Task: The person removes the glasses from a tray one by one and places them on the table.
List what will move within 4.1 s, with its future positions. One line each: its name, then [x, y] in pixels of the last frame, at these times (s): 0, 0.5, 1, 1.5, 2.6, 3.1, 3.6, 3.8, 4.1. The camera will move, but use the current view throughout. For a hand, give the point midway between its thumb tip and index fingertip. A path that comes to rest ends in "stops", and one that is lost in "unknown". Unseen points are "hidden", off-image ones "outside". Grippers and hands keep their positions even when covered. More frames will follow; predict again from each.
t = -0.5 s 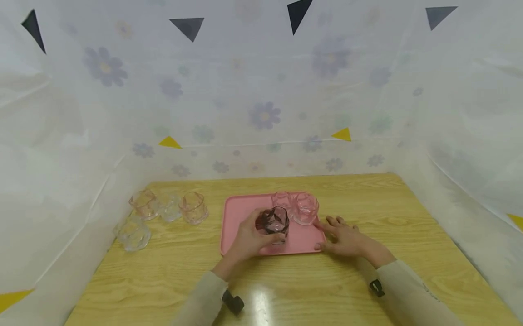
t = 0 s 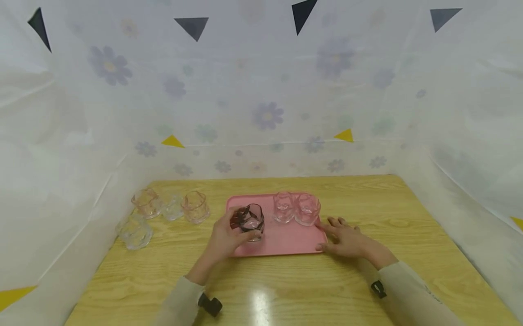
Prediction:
dark smoky glass: [251, 222] [220, 222] [192, 227] [173, 231] [163, 230] stops
left hand: [256, 222] [225, 222] [196, 225] [175, 227] [163, 227] [162, 226] [161, 224] stops

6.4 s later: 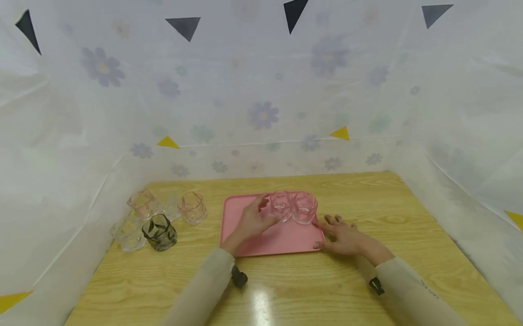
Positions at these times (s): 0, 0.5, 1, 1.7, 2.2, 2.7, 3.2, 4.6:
pink faceted glass: [281, 206] [280, 206] [280, 207] [280, 208] [271, 209] [246, 210] [225, 214] hidden
left hand: [278, 205] [282, 202] [284, 203] [284, 204] [274, 205] [249, 206] [228, 211] unknown

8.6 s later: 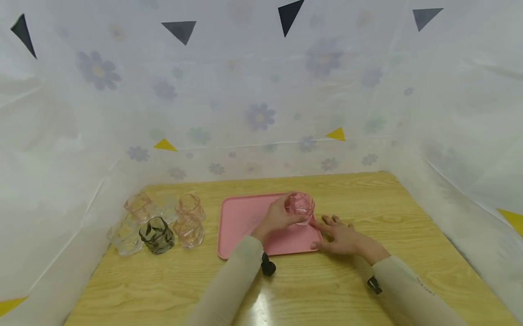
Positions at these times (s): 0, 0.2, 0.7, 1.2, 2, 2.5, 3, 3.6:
pink faceted glass: [301, 208] [301, 209] [294, 210] [278, 213] [235, 231] [203, 249] [175, 259] hidden
left hand: [305, 205] [306, 205] [298, 206] [282, 210] [239, 230] [208, 244] [178, 257] unknown

